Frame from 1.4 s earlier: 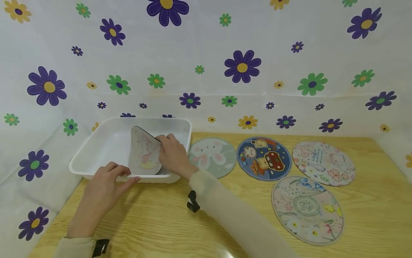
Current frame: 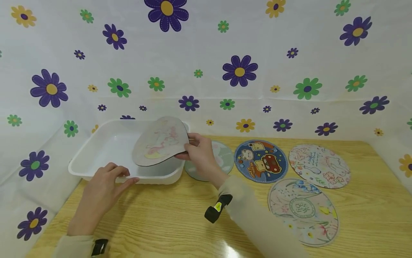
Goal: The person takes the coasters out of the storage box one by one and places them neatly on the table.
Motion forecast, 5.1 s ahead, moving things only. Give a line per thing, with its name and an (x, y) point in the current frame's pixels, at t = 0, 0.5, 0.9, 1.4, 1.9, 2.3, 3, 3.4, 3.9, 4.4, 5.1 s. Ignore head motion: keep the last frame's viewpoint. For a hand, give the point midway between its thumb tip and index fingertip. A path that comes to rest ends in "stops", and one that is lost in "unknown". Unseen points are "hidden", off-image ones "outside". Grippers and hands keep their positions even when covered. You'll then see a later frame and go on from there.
pale pink round coaster with moon and cartoon print: (162, 142) (175, 146) (183, 150) (198, 159) (217, 168) (227, 175) (239, 200) (238, 206) stops
right hand: (179, 139) (194, 142) (202, 146) (218, 155) (235, 163) (243, 171) (253, 189) (251, 190) (250, 186) (251, 187) (267, 180)

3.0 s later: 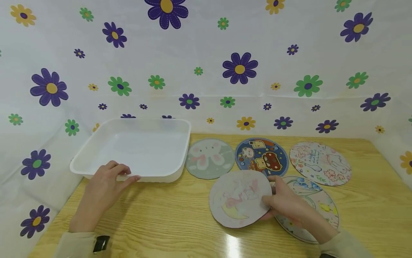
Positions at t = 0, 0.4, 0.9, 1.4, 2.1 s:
right hand: (254, 186) (252, 188) (250, 183) (252, 185) (268, 177)

